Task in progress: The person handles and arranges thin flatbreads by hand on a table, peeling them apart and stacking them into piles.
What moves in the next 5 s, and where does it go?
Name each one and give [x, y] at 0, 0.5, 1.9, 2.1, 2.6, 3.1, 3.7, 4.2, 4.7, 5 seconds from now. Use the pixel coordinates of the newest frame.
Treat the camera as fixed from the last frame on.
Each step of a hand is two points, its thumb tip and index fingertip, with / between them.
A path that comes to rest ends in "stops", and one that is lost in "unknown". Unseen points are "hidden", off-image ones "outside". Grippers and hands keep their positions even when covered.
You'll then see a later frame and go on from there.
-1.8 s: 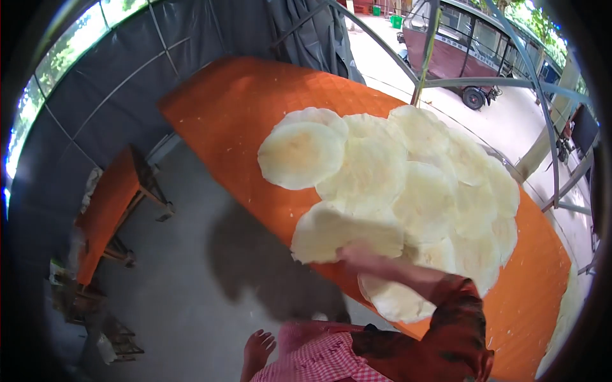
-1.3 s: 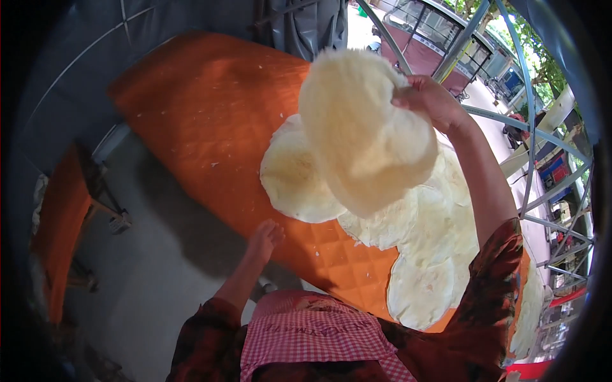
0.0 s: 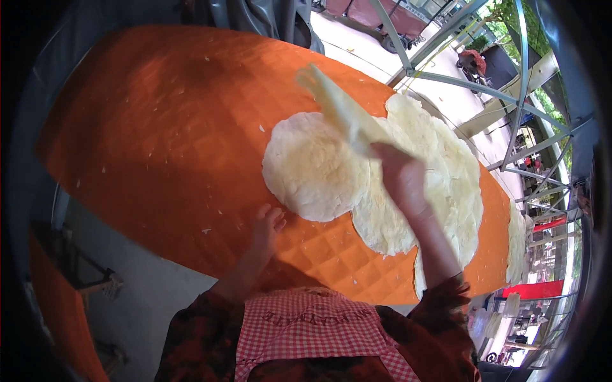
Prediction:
thin round flatbread stack: [342, 110] [316, 165] [325, 217] [324, 214] [338, 198] [324, 214] [325, 202] [326, 212] stops
left hand: [275, 210]/[273, 204] [281, 198]/[284, 198] [281, 240]/[301, 233] [285, 241]/[303, 238] [298, 257]/[305, 242] [305, 260]/[306, 243] [304, 253]/[297, 238] [287, 250]/[305, 245] [296, 250]/[306, 242] [283, 241]/[302, 235]
right hand: [387, 158]/[376, 148] [307, 216]/[308, 199] [317, 277]/[324, 253] [314, 263]/[317, 246] [345, 248]/[338, 239] [318, 259]/[319, 248] [365, 205]/[363, 204] [337, 252]/[332, 248] [331, 259]/[332, 248] [335, 253]/[334, 244]

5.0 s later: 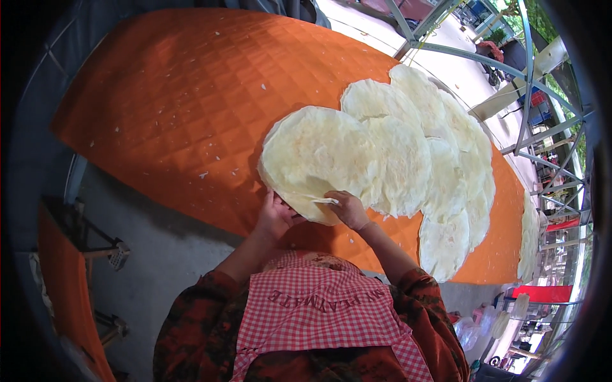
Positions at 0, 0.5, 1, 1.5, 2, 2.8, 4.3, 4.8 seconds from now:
thin round flatbread stack: [318, 160] [316, 161] [316, 163] [320, 146] [315, 163] [317, 163] [347, 88] [334, 97]
left hand: [275, 189]/[295, 186] [277, 186]/[287, 186] [293, 199]/[284, 188] [290, 204]/[286, 194] [302, 221]/[298, 201] [308, 216]/[299, 200] [302, 210]/[301, 208] [302, 212]/[303, 209]
right hand: [328, 205]/[328, 197] [327, 206]/[327, 198] [320, 217]/[324, 196] [369, 141]/[370, 139] [325, 213]/[322, 203] [323, 212]/[322, 203] [402, 88]/[402, 85] [389, 112]/[377, 106]

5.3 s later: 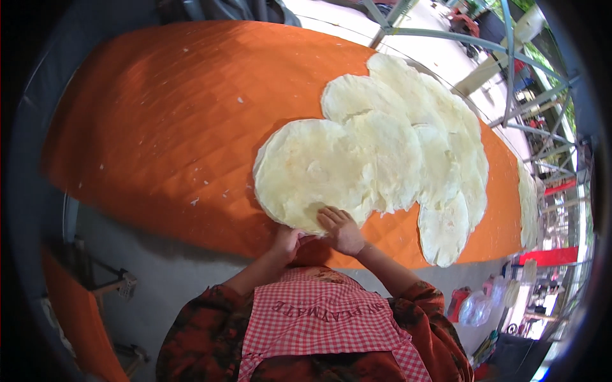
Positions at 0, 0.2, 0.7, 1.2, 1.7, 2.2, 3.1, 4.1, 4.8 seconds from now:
thin round flatbread stack: [311, 176] [317, 167] [433, 108] [394, 149] [391, 148] [404, 133] [388, 155] [375, 157] [333, 191]
left hand: [304, 222]/[306, 212] [304, 214]/[305, 205] [337, 201]/[334, 197] [347, 197]/[345, 195] [362, 192]/[361, 186] [351, 191]/[345, 187] [357, 173]/[352, 178] [308, 192]/[314, 182] [280, 216]/[267, 209]
right hand: [325, 233]/[322, 216] [325, 219]/[324, 208] [437, 147]/[427, 136] [390, 186]/[387, 186] [382, 189]/[386, 184] [404, 177]/[397, 170] [380, 200]/[381, 188] [424, 156]/[416, 146] [377, 186]/[380, 186]

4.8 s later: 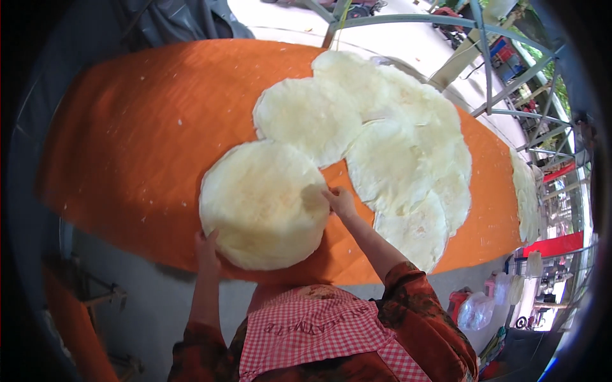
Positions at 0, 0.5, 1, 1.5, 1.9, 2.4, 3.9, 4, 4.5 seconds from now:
thin round flatbread stack: [306, 119] [304, 118] [381, 116] [382, 158] [387, 163] [408, 224] [390, 201] [386, 194] [423, 166]
left hand: [217, 232]/[209, 225] [211, 239]/[203, 230] [210, 239]/[204, 228] [202, 255]/[189, 249] [314, 292]/[305, 284] [368, 256]/[363, 253] [358, 238]/[349, 233] [359, 234]/[351, 231] [363, 234]/[360, 231]
right hand: [324, 195]/[329, 194] [329, 145]/[328, 154] [403, 152]/[403, 152] [411, 188]/[415, 196] [406, 170]/[408, 172] [420, 248]/[427, 248] [381, 237]/[379, 225] [385, 214]/[387, 212] [470, 101]/[466, 97]

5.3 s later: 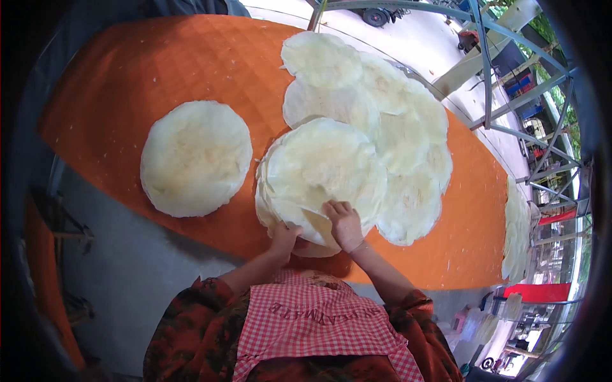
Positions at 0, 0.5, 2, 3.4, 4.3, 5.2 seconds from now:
thin round flatbread stack: [322, 181] [322, 184] [320, 178] [321, 161] [318, 191] [337, 146]
left hand: [301, 228]/[299, 222] [305, 226]/[304, 220] [287, 210]/[289, 203] [261, 233]/[257, 228] [291, 244]/[294, 223] [293, 234]/[293, 224]
right hand: [331, 223]/[326, 210] [319, 236]/[324, 216] [316, 220]/[323, 203] [359, 199]/[354, 187] [325, 248]/[326, 226] [356, 204]/[348, 197]

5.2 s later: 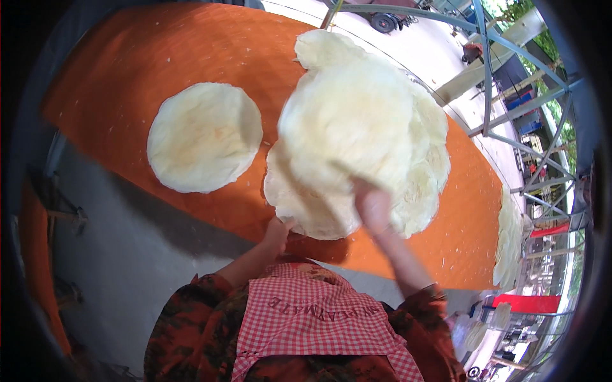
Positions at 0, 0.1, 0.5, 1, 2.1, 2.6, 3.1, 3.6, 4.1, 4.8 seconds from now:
thin round flatbread stack: [344, 134] [321, 178] [319, 176] [340, 148] [318, 192] [319, 192] [300, 160] [197, 135] [203, 135] [205, 129]
left hand: [295, 218]/[295, 209] [300, 220]/[301, 212] [300, 210]/[303, 203] [267, 197]/[274, 188] [275, 211]/[275, 204] [274, 176]/[272, 169] [243, 156]/[248, 133] [153, 156]/[150, 141] [155, 163]/[149, 149] [289, 148]/[288, 135]
right hand: [360, 188]/[353, 181] [328, 224]/[324, 213] [318, 235]/[320, 208] [408, 122]/[418, 106] [352, 228]/[351, 221] [360, 223]/[351, 215] [358, 204]/[370, 189] [243, 153]/[253, 137] [252, 155]/[269, 141] [377, 116]/[382, 117]

